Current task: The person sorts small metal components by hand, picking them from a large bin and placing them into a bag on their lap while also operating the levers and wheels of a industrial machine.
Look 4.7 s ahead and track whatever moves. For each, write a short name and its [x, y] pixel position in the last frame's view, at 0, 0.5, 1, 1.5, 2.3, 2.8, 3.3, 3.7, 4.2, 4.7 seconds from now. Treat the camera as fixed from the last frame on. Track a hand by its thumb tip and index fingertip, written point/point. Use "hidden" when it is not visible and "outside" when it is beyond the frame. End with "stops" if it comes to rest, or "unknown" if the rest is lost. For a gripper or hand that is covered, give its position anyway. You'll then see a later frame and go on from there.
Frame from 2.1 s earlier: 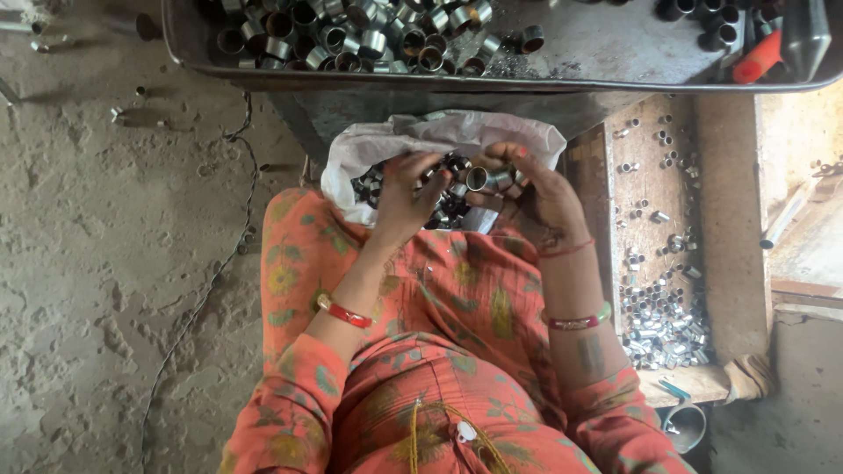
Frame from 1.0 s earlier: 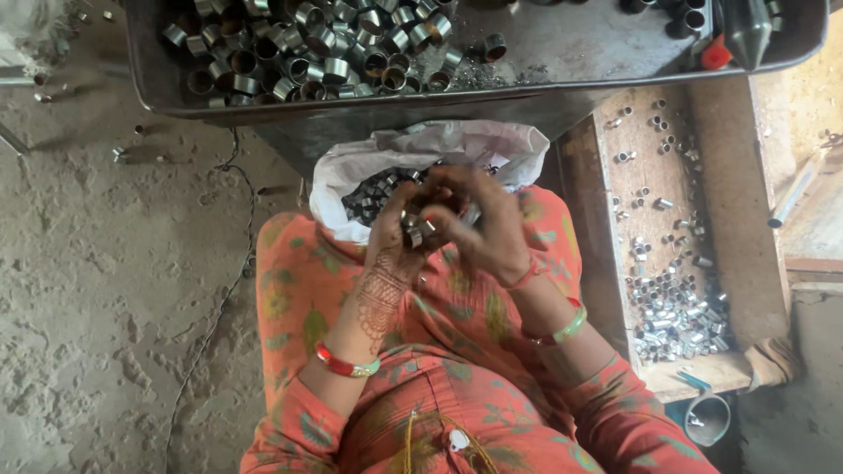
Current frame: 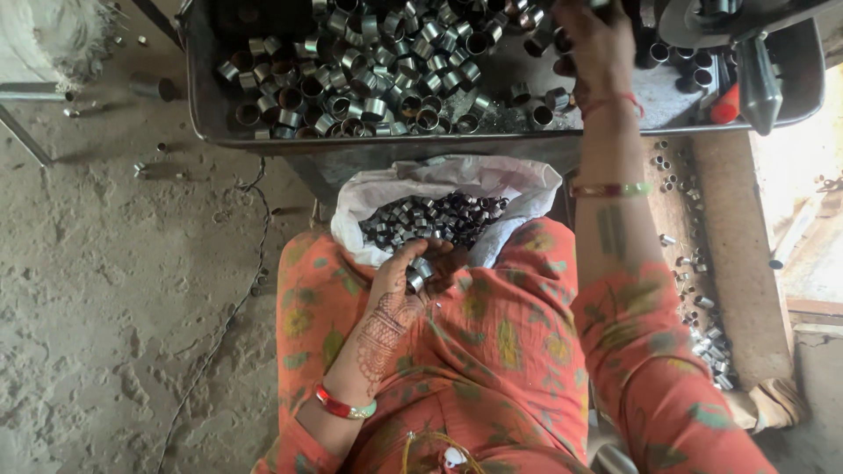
handful of steel rings: [566, 42] [474, 216] [469, 240] [453, 246] [401, 249] [400, 252] [417, 248] hidden hidden hidden
few steel rings: hidden [553, 112] [553, 112] [553, 112] [516, 94] [518, 119] [455, 200] [441, 232] [428, 258] [428, 253]
handful of steel rings: hidden hidden hidden hidden hidden hidden hidden hidden [472, 108] [444, 90]
left hand: [419, 243]/[437, 245] [413, 220]/[441, 214] [424, 224]/[453, 220] [409, 219]/[438, 223] [392, 218]/[409, 217] [387, 219]/[412, 216] [399, 220]/[425, 212] [403, 216]/[419, 223] [420, 231]/[429, 227] [419, 232]/[432, 229]
right hand: [557, 17]/outside [461, 232]/[454, 216] [457, 260]/[456, 207] [457, 228]/[454, 210] [499, 112]/[537, 57] [505, 98]/[503, 88] [442, 200]/[437, 186] [435, 223]/[428, 207] [462, 121]/[469, 83] [433, 116]/[450, 82]

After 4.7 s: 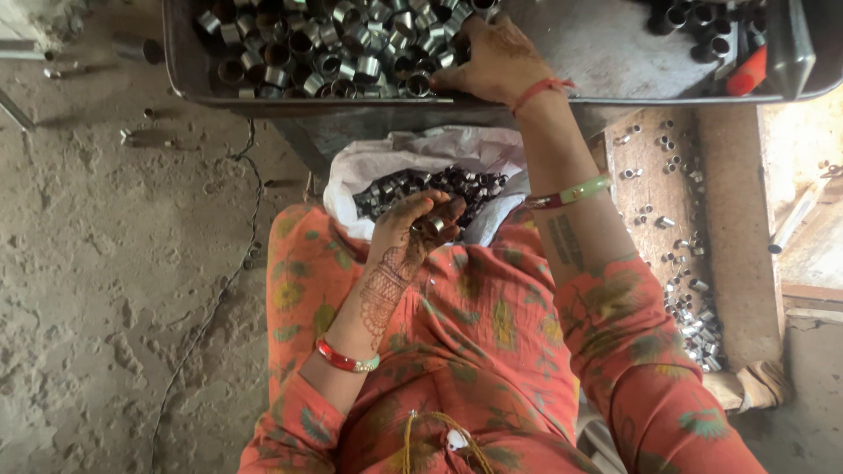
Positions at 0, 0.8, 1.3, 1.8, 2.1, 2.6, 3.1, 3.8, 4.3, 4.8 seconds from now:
few steel rings: [432, 225] [430, 211] [445, 212] [449, 221] [451, 232] [445, 222] hidden hidden hidden hidden
handful of steel rings: [454, 53] [558, 15] [448, 181] [457, 199] [466, 208] [461, 198] hidden hidden hidden hidden
rusty steel ring: hidden [510, 93] [510, 93] [510, 93] [510, 93] [510, 93] [518, 83] outside hidden hidden
left hand: [424, 202]/[437, 200] [414, 178]/[440, 172] [418, 170]/[449, 161] [428, 179]/[460, 176] [448, 196]/[468, 194] [442, 194]/[453, 188] [414, 203]/[423, 182] [537, 237]/[558, 225] [631, 185]/[661, 174] [577, 164]/[604, 148]
right hand: [441, 81]/[461, 45] [555, 42]/[554, 22] [469, 207]/[461, 187] [475, 214]/[467, 196] [477, 214]/[471, 200] [498, 188]/[495, 177] [511, 77]/[525, 61] outside unknown

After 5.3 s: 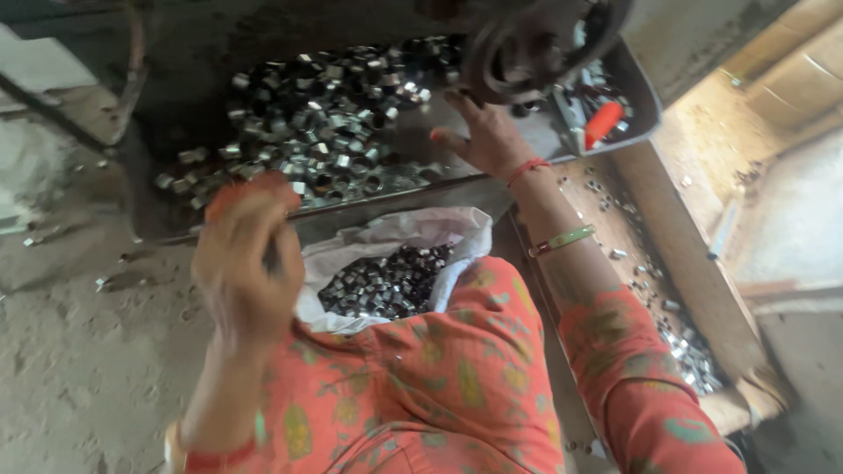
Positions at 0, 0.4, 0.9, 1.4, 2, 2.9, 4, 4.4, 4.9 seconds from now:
large handful of steel rings: hidden hidden hidden [372, 112] [380, 248] [425, 281] [480, 262] [482, 260] [406, 294]
left hand: [279, 226]/[280, 209] [208, 188]/[182, 166] [230, 183]/[213, 171] [172, 200]/[175, 193] [339, 236]/[364, 219] [383, 289]/[395, 266] [351, 308]/[360, 276] [355, 286]/[350, 264] [371, 313]/[394, 292]
right hand: [441, 137]/[454, 96] [410, 89]/[439, 46] [333, 164]/[347, 104] [356, 122]/[374, 94] [376, 229]/[381, 196] [472, 220]/[456, 208] [504, 229]/[481, 217] [501, 232]/[477, 223] [420, 268]/[417, 251]

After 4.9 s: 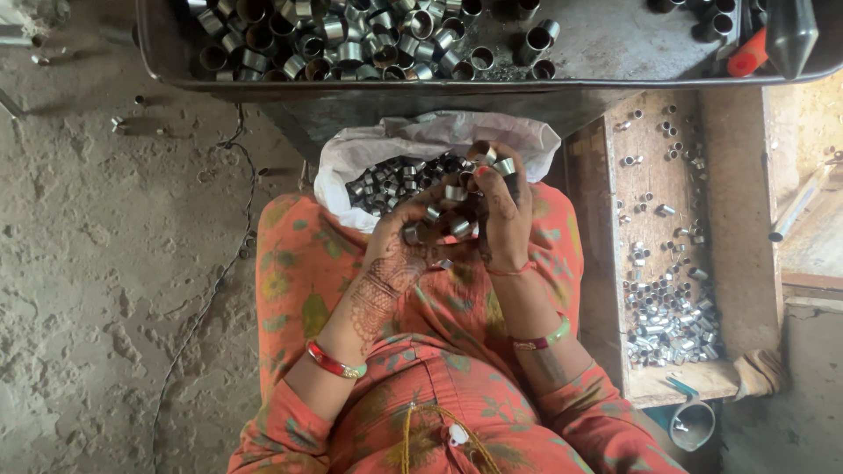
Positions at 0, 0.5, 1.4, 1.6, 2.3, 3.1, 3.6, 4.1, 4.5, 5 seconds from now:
large handful of steel rings: [464, 195] [458, 209] [495, 195] [495, 197] [490, 210] hidden hidden hidden hidden hidden
handful of steel rings: hidden hidden hidden hidden hidden hidden hidden [469, 27] [532, 44] [432, 174]
left hand: [422, 207]/[449, 189] [427, 203]/[457, 200] [416, 188]/[402, 161] [439, 235]/[435, 219] [432, 260]/[431, 254] [407, 185]/[407, 171] [356, 214]/[361, 208] [376, 196]/[387, 195] [373, 144]/[413, 137] [401, 152]/[431, 148]
right hand: [490, 168]/[489, 148] [478, 185]/[475, 165] [505, 197]/[497, 177] [506, 196]/[495, 181] [536, 184]/[495, 180] [515, 163]/[510, 144] [430, 40]/outside [458, 55]/outside outside [446, 148]/[444, 125]

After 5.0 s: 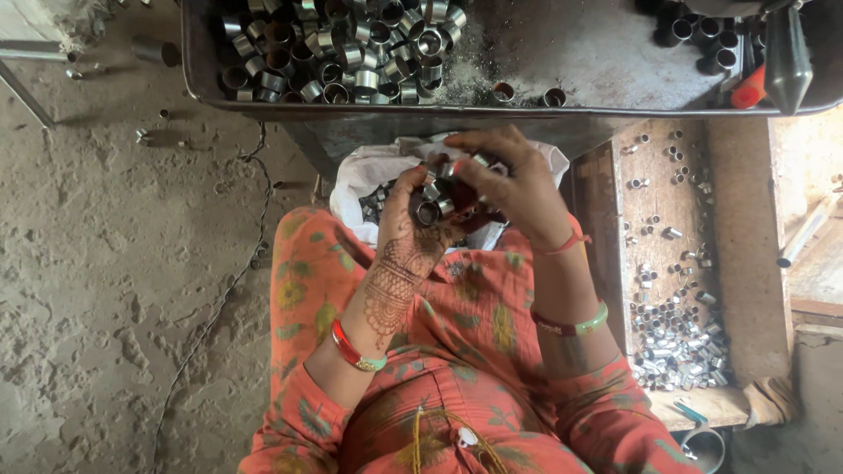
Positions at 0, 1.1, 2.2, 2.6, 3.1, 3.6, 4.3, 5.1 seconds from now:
handful of steel rings: [445, 191] [460, 215] hidden hidden hidden hidden hidden hidden
pair of steel rings: [528, 96] [528, 96] [528, 96] [504, 67] [426, 193] [423, 189] [442, 172] hidden
handful of steel rings: hidden hidden hidden hidden hidden [420, 51] [499, 124] [472, 175]
left hand: [417, 170]/[445, 167] [441, 193]/[462, 182] [417, 206]/[421, 184] [449, 203]/[465, 169] [414, 162]/[445, 161] [410, 167]/[437, 162] [418, 147]/[451, 138] [414, 164]/[447, 171]
right hand: [461, 168]/[458, 146] [496, 162]/[492, 143] [533, 64]/[582, 32] [479, 84]/[493, 55] [438, 166]/[430, 139] [413, 85]/[425, 14] [539, 101]/[519, 113] [481, 178]/[470, 148]

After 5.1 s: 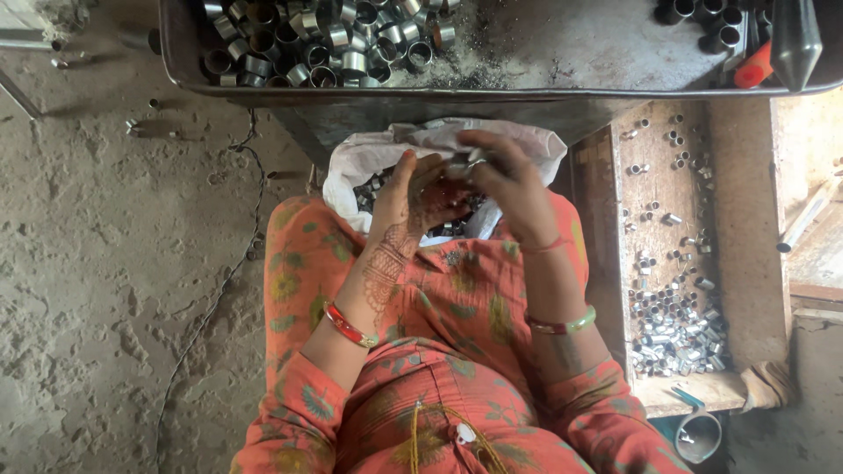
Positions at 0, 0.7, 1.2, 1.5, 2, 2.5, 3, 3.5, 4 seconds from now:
handful of steel rings: [466, 165] [441, 181] [416, 183] [407, 185] [427, 181] hidden hidden hidden hidden
handful of steel rings: hidden hidden hidden [427, 24] [495, 112] [479, 168] [485, 174] [437, 212] [454, 207]
left hand: [407, 153]/[441, 161] [424, 174]/[443, 170] [394, 159]/[429, 158] [392, 158]/[424, 153] [410, 157]/[436, 149] [446, 178]/[452, 163] [417, 165]/[429, 149] [421, 177]/[449, 178] [445, 191]/[467, 181]
right hand: [476, 167]/[464, 136] [441, 172]/[444, 158] unknown

